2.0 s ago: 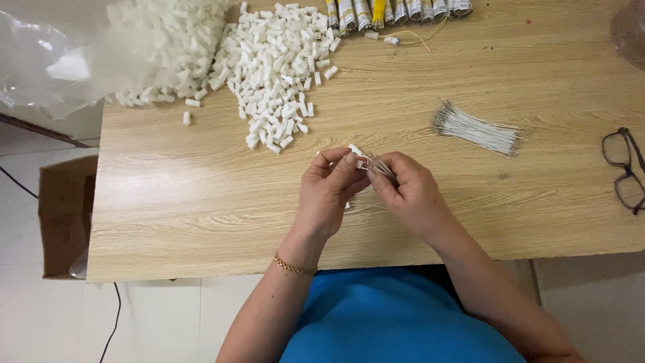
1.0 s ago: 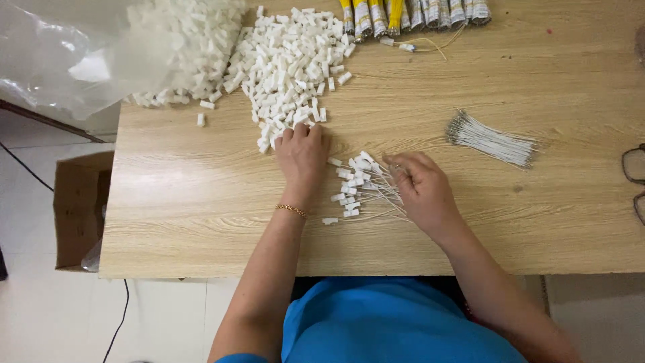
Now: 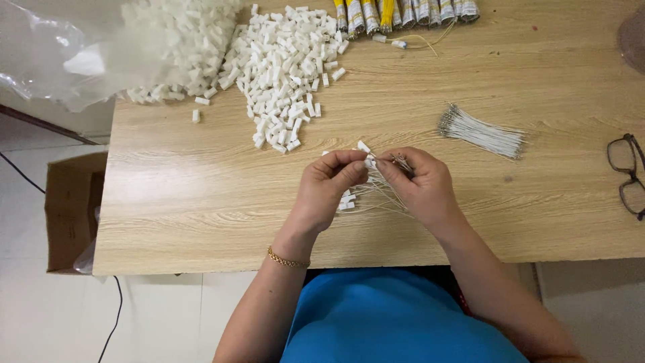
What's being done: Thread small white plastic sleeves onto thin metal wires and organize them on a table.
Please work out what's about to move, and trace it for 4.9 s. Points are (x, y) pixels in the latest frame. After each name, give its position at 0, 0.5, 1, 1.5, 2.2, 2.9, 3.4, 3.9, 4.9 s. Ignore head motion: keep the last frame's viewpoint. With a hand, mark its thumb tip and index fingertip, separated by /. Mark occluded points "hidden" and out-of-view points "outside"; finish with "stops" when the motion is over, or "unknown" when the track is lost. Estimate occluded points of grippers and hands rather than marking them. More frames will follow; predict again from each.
small bunch of thin wires: (401, 165) (399, 170) (389, 169) (387, 170) (408, 132) (394, 146) (396, 147) stops
left hand: (363, 164)/(363, 156) (352, 160)/(357, 155) (353, 161)/(358, 156) (361, 162)/(361, 159) (324, 123)/(322, 120) (366, 148)/(364, 135) (361, 147)/(364, 140) (361, 148)/(362, 140) (354, 145)/(353, 135)
right hand: (378, 161)/(380, 158) (383, 169)/(385, 164) (377, 171)/(373, 166) (378, 168)/(375, 167) (399, 126)/(400, 133) (376, 149)/(377, 145) (376, 149)/(378, 143) (376, 154)/(379, 147) (381, 146)/(383, 146)

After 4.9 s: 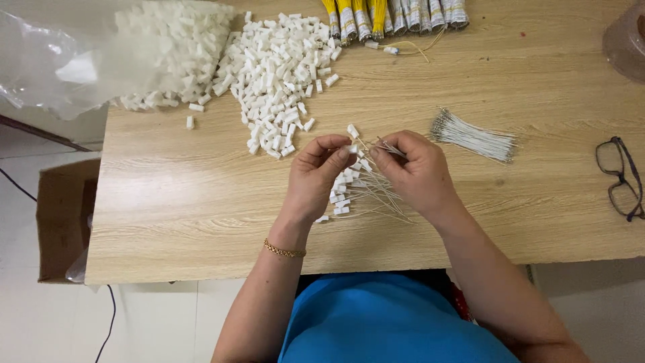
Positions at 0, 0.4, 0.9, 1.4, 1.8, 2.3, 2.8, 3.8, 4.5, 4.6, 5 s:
small bunch of thin wires: (393, 150) (387, 151) (385, 156) (456, 117) (447, 127) (398, 146) (392, 153) (387, 157) stops
white plastic sleeve: (353, 149) (360, 149) (367, 154) hidden hidden hidden hidden hidden hidden hidden hidden
white plastic sleeve: hidden hidden hidden hidden hidden (327, 128) (353, 146) (353, 152) (359, 151) stops
left hand: (348, 150)/(347, 140) (353, 151)/(351, 140) (362, 154)/(361, 143) (352, 150)/(353, 146) (310, 131)/(306, 125) (330, 136)/(324, 127) (349, 153)/(347, 143) (343, 151)/(347, 143) (350, 149)/(353, 142) stops
right hand: (374, 151)/(377, 151) (366, 154)/(370, 152) (373, 158)/(375, 157) (444, 104)/(436, 112) (428, 125)/(427, 127) (375, 143)/(375, 141) (372, 151)/(375, 150) (369, 156)/(372, 152) (376, 159)/(380, 155) (375, 157)/(380, 153) (376, 159)/(381, 160)

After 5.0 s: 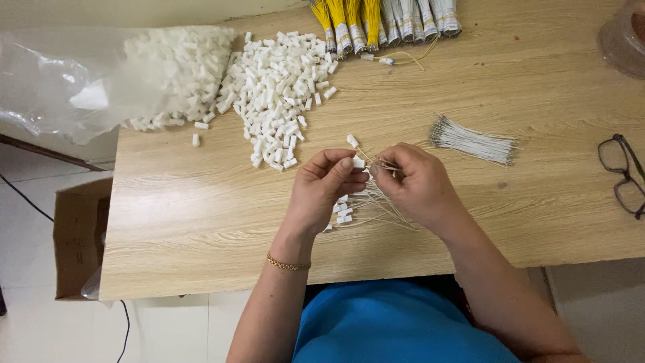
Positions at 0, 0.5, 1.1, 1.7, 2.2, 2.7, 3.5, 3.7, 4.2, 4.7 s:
small bunch of thin wires: (389, 167) (398, 165) (395, 165) (394, 168) (392, 167) (391, 171) (396, 164) (450, 130) (452, 136) (479, 132)
white plastic sleeve: (359, 162) (366, 165) (355, 160) (354, 161) (358, 164) (359, 165) (364, 161) (347, 146) hidden hidden
left hand: (348, 160)/(353, 153) (358, 164)/(359, 157) (345, 158)/(351, 152) (342, 157)/(351, 152) (349, 161)/(353, 156) (349, 163)/(354, 156) (354, 158)/(355, 151) (341, 147)/(342, 139) (413, 190)/(407, 165) (385, 188)/(391, 183)
right hand: (374, 167)/(379, 168) (383, 170)/(384, 169) (378, 170)/(379, 169) (379, 168)/(382, 169) (380, 167)/(384, 168) (374, 173)/(378, 171) (382, 157)/(383, 165) (439, 121)/(431, 135) (463, 103)/(442, 105) (504, 99)/(489, 92)

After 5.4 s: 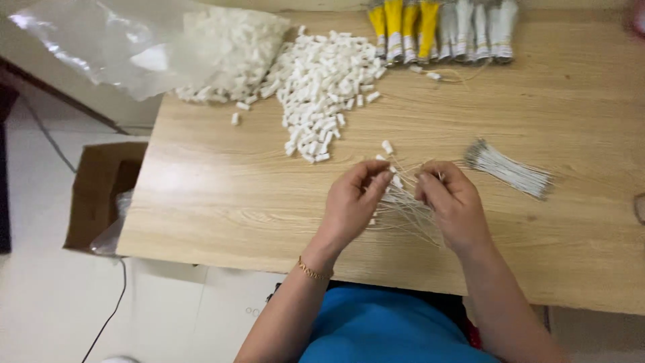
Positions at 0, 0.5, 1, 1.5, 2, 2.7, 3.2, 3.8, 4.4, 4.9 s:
small bunch of thin wires: (435, 184) (425, 198) (425, 197) (432, 187) (424, 192) (417, 192) (403, 188) (419, 177) (406, 185) (417, 186)
left hand: (387, 174)/(385, 165) (324, 162)/(324, 161) (340, 163)/(339, 157) (381, 180)/(378, 165) (381, 181)/(384, 171) (381, 177)/(382, 171) (376, 178)/(377, 171) (306, 160)/(302, 157) (382, 181)/(382, 171) (385, 179)/(388, 173)
right hand: (422, 175)/(419, 174) (414, 172)/(409, 177) (410, 176)/(405, 180) (410, 183)/(409, 185) (406, 188)/(408, 186) (400, 188)/(401, 188) (390, 185)/(391, 187) (410, 170)/(407, 168) (393, 184)/(391, 186) (394, 182)/(397, 178)

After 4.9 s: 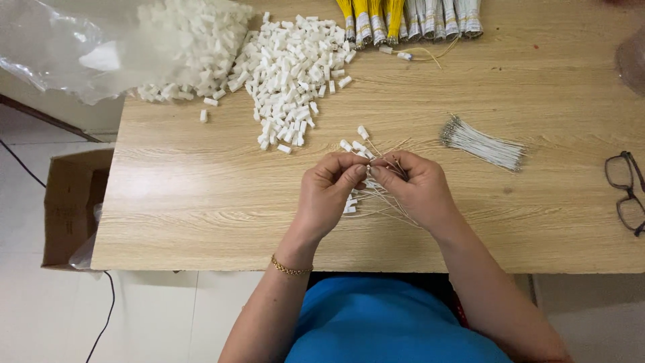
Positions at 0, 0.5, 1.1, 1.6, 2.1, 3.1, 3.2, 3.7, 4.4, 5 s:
white plastic sleeve: (284, 148) (284, 148) (284, 148) (284, 148) (309, 157) (362, 175) (364, 176) (367, 173) stops
left hand: (363, 167)/(365, 160) (355, 169)/(357, 157) (350, 167)/(355, 160) (353, 166)/(355, 159) (322, 155)/(312, 141) (352, 168)/(357, 161) (356, 169)/(360, 162) (357, 168)/(363, 161) (352, 162)/(358, 157) (357, 164)/(361, 162)
right hand: (372, 169)/(374, 164) (379, 171)/(378, 165) (376, 173)/(374, 169) (380, 171)/(377, 168) (374, 164)/(369, 164) (377, 175)/(376, 172) (380, 176)/(378, 172) (384, 174)/(384, 172) (378, 177)/(378, 173) (380, 169)/(383, 173)

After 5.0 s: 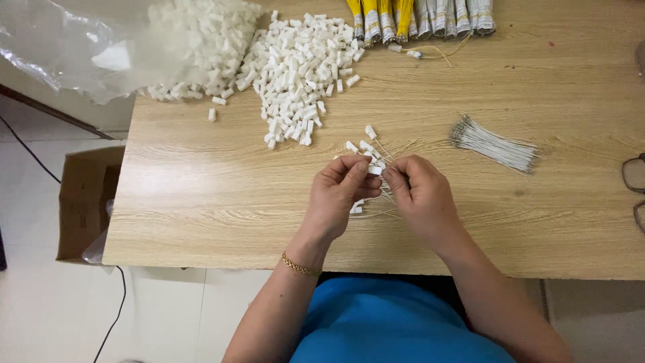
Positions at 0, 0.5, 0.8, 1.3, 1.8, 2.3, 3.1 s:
white plastic sleeve: hidden hidden hidden hidden hidden (326, 152) (360, 175)
left hand: (363, 164)/(368, 162) (360, 166)/(365, 166) (339, 147)/(327, 137) (311, 146)/(311, 143) (300, 153)/(304, 149) (324, 159)/(322, 149) (351, 174)/(358, 166)
right hand: (387, 170)/(390, 173) (381, 173)/(384, 177) (378, 168)/(377, 168) (390, 162)/(387, 153) (384, 172)/(385, 165) (389, 166)/(384, 173) (379, 176)/(381, 178)

